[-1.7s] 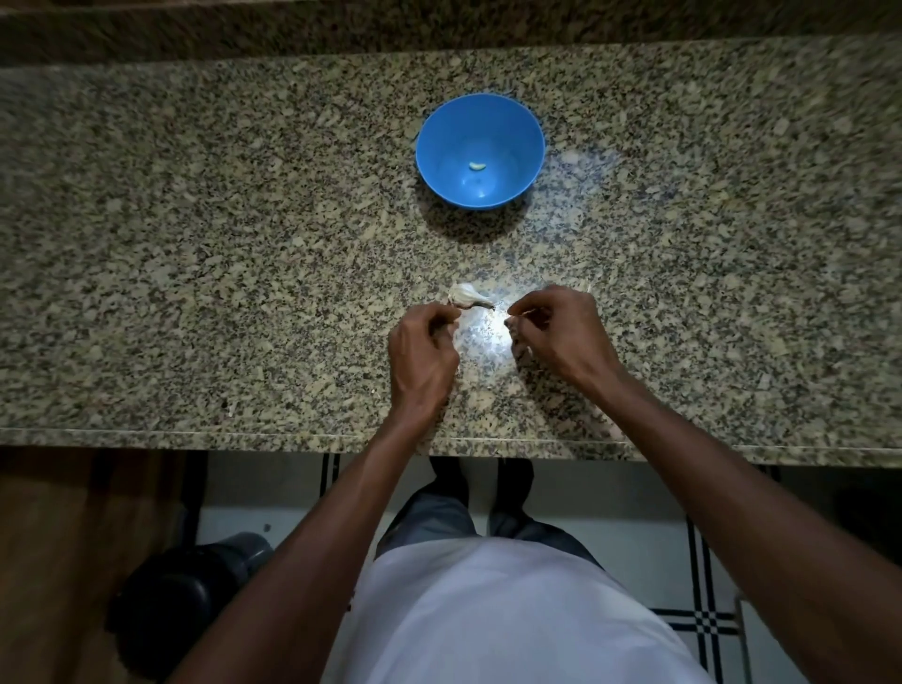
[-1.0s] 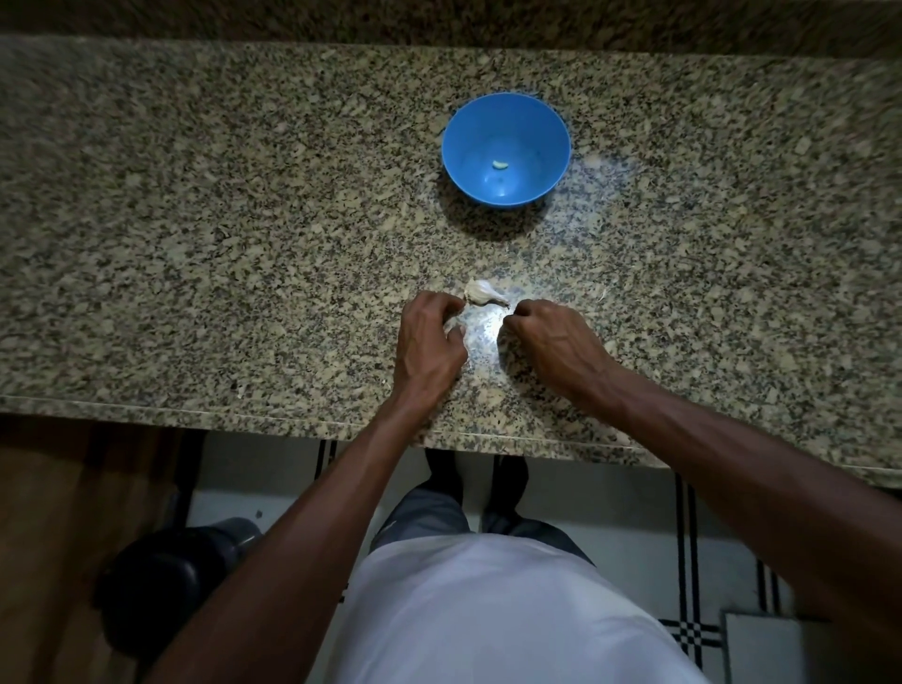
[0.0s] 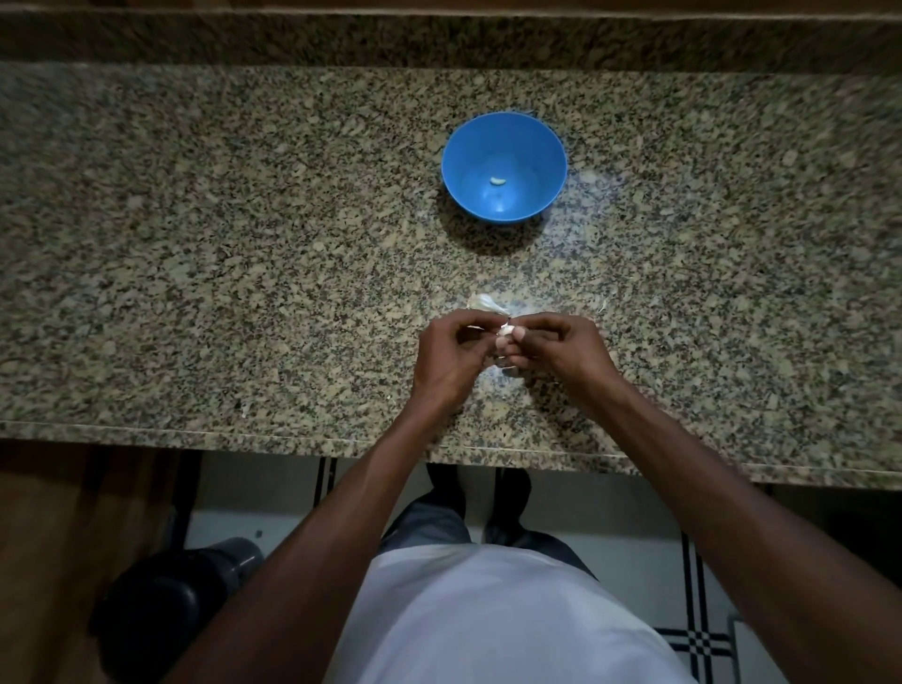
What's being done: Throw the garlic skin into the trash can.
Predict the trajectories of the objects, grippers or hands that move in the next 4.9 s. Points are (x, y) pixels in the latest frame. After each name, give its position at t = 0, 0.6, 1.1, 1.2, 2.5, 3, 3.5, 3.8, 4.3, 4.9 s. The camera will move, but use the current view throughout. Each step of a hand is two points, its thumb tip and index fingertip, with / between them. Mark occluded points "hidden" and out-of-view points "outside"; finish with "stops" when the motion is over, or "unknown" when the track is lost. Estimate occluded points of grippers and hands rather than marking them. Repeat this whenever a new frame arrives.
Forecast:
garlic clove: (506, 330) (490, 310) (509, 308) (511, 308) (521, 312) (516, 303) (504, 312) (505, 311) (500, 312) (514, 310)
left hand: (500, 340)/(499, 319) (486, 304)/(488, 302) (498, 310)/(501, 303) (499, 310)/(501, 306) (513, 312)/(511, 306) (513, 311)/(510, 295) (504, 314)/(481, 294) (504, 315)/(475, 299) (494, 317)/(465, 306) (499, 313)/(485, 303)
right hand: (515, 335)/(508, 332) (496, 308)/(499, 306) (520, 309)/(520, 307) (520, 310)/(521, 308) (528, 305)/(529, 306) (522, 302)/(516, 304) (511, 310)/(508, 304) (511, 314)/(507, 310) (509, 318)/(502, 312) (521, 311)/(512, 303)

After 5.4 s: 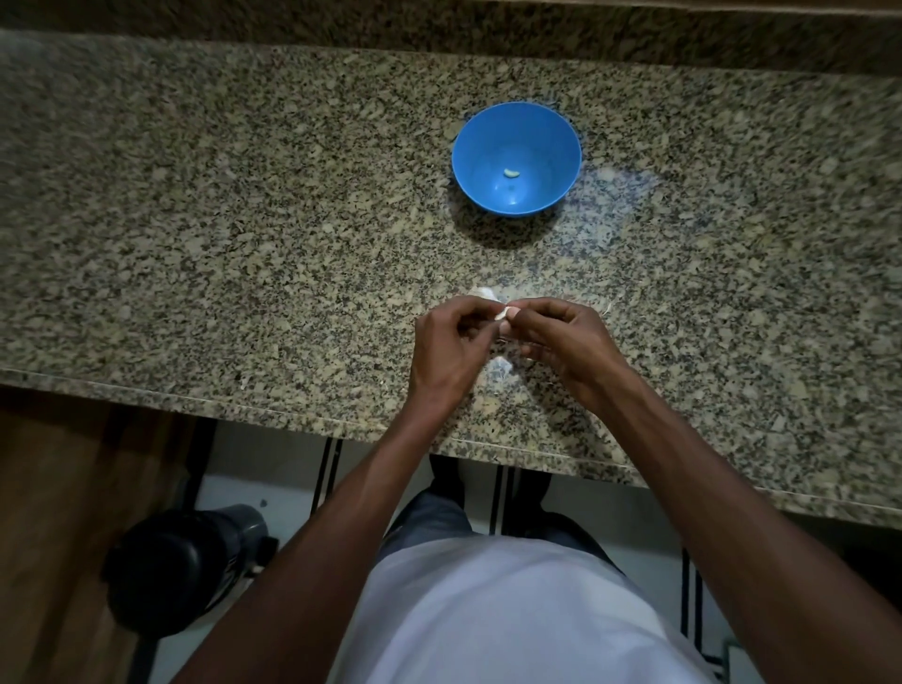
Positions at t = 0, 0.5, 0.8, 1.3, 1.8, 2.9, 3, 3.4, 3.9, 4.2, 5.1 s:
left hand: (502, 323)/(494, 302) (491, 309)/(489, 304) (490, 312)/(499, 315) (493, 297)/(490, 307) (493, 300)/(499, 308) (491, 305)/(486, 303) (491, 308)/(486, 308) (487, 317)/(492, 318) (490, 301)/(487, 304) (501, 326)/(495, 309) (489, 321)/(498, 316)

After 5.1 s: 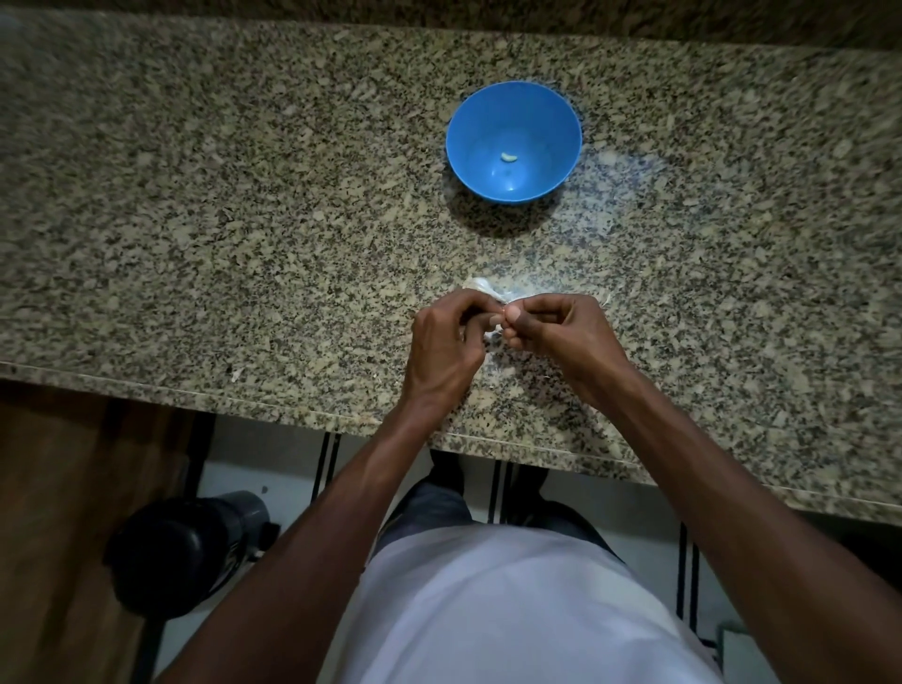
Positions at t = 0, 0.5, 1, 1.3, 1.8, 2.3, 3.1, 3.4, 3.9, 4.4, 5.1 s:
left hand: (484, 315)/(492, 309) (491, 316)/(490, 308) (491, 316)/(489, 313) (500, 317)/(495, 301) (478, 311)/(483, 296) (489, 304)/(483, 291) (496, 300)/(485, 295) (486, 307)/(482, 304) (484, 321)/(493, 300) (490, 323)/(486, 305) (493, 326)/(491, 322)
right hand: (510, 316)/(508, 316) (505, 312)/(501, 303) (512, 309)/(507, 298) (512, 307)/(510, 293) (506, 314)/(500, 313) (504, 301)/(500, 301) (502, 306)/(499, 296) (510, 310)/(502, 298) (508, 311)/(506, 304) stops

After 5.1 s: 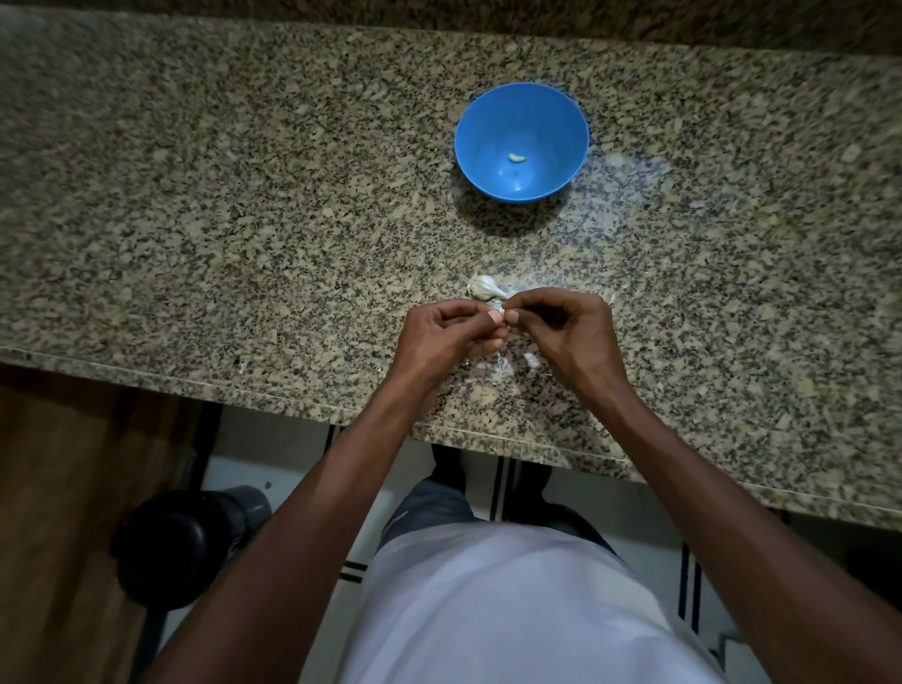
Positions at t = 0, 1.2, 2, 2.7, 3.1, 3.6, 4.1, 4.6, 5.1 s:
garlic clove: (503, 315) (503, 315) (502, 316) (513, 316) (512, 324) (510, 323) (568, 277) stops
garlic skin pieces: hidden hidden hidden (483, 314) (473, 312) (461, 309) (450, 306) (411, 311) hidden
left hand: (496, 322)/(495, 317) (491, 308)/(487, 302) (494, 298)/(486, 296) (479, 319)/(487, 305) (506, 328)/(498, 317) (489, 323)/(499, 316) (448, 304)/(450, 292) (403, 309)/(421, 291) (443, 341)/(445, 306)
right hand: (512, 313)/(509, 305) (515, 318)/(512, 305) (509, 319)/(499, 312) (517, 325)/(515, 314) (510, 327)/(513, 318) (519, 324)/(516, 324) (572, 273)/(574, 264) (482, 355)/(472, 340) (489, 350)/(480, 325)

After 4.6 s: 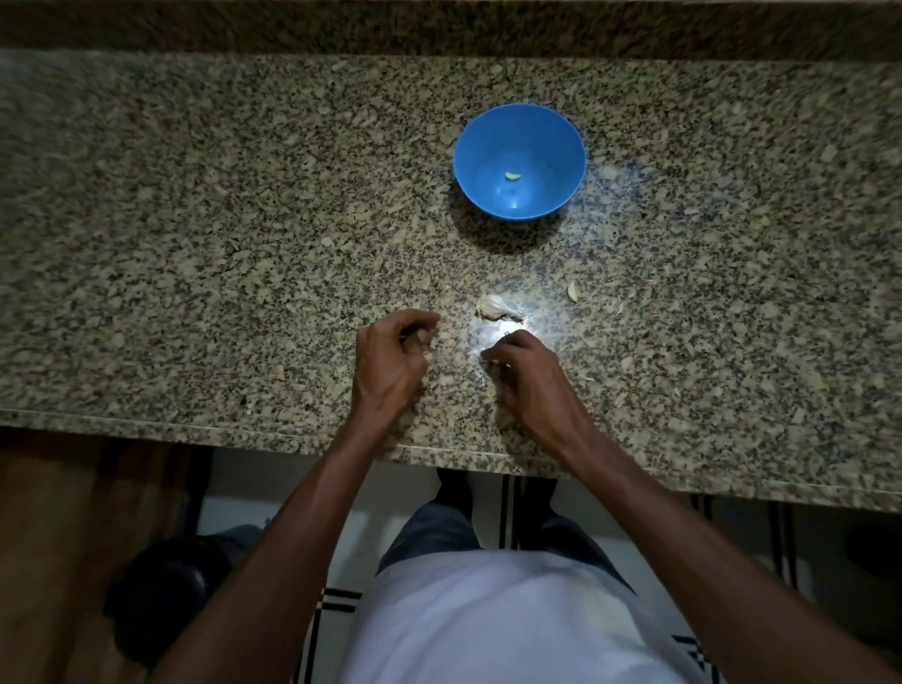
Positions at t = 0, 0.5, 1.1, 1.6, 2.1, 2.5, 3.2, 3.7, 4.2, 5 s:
garlic skin pieces: (424, 336) hidden hidden hidden (317, 457) (95, 671) outside (126, 678) hidden hidden
left hand: (416, 335)/(433, 315) (460, 364)/(458, 328) (484, 385)/(495, 367) (471, 388)/(480, 383) (322, 450)/(317, 442) (113, 656)/(111, 644) outside (143, 674)/(138, 672) (169, 622)/(180, 609) (43, 583)/(61, 560)
right hand: (500, 375)/(489, 361) (507, 369)/(495, 345) (531, 397)/(524, 385) (519, 409)/(521, 409) (372, 391)/(368, 393) (97, 622)/(89, 627) outside (120, 648)/(110, 657) (164, 627)/(167, 616) (69, 565)/(74, 538)

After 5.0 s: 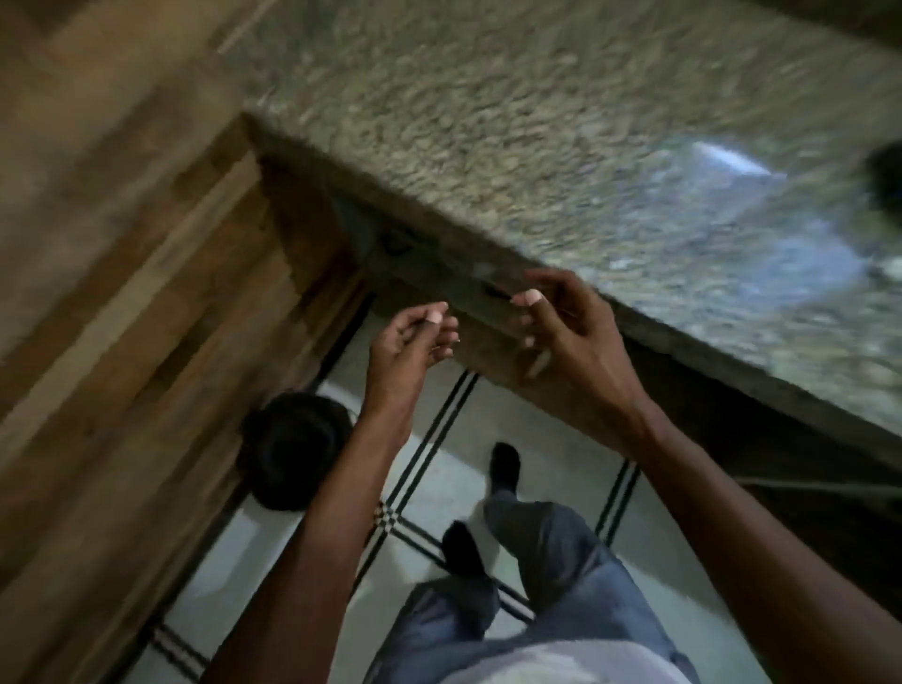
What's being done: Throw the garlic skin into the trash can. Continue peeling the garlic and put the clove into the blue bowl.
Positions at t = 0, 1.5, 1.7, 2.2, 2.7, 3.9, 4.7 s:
white garlic bulb: (892, 268) outside outside outside outside outside outside
left hand: (436, 319)/(445, 310) (893, 283)/(901, 258) outside/(900, 258) outside outside outside (849, 285)/(844, 271)
right hand: (532, 295)/(524, 280) outside outside outside outside outside outside

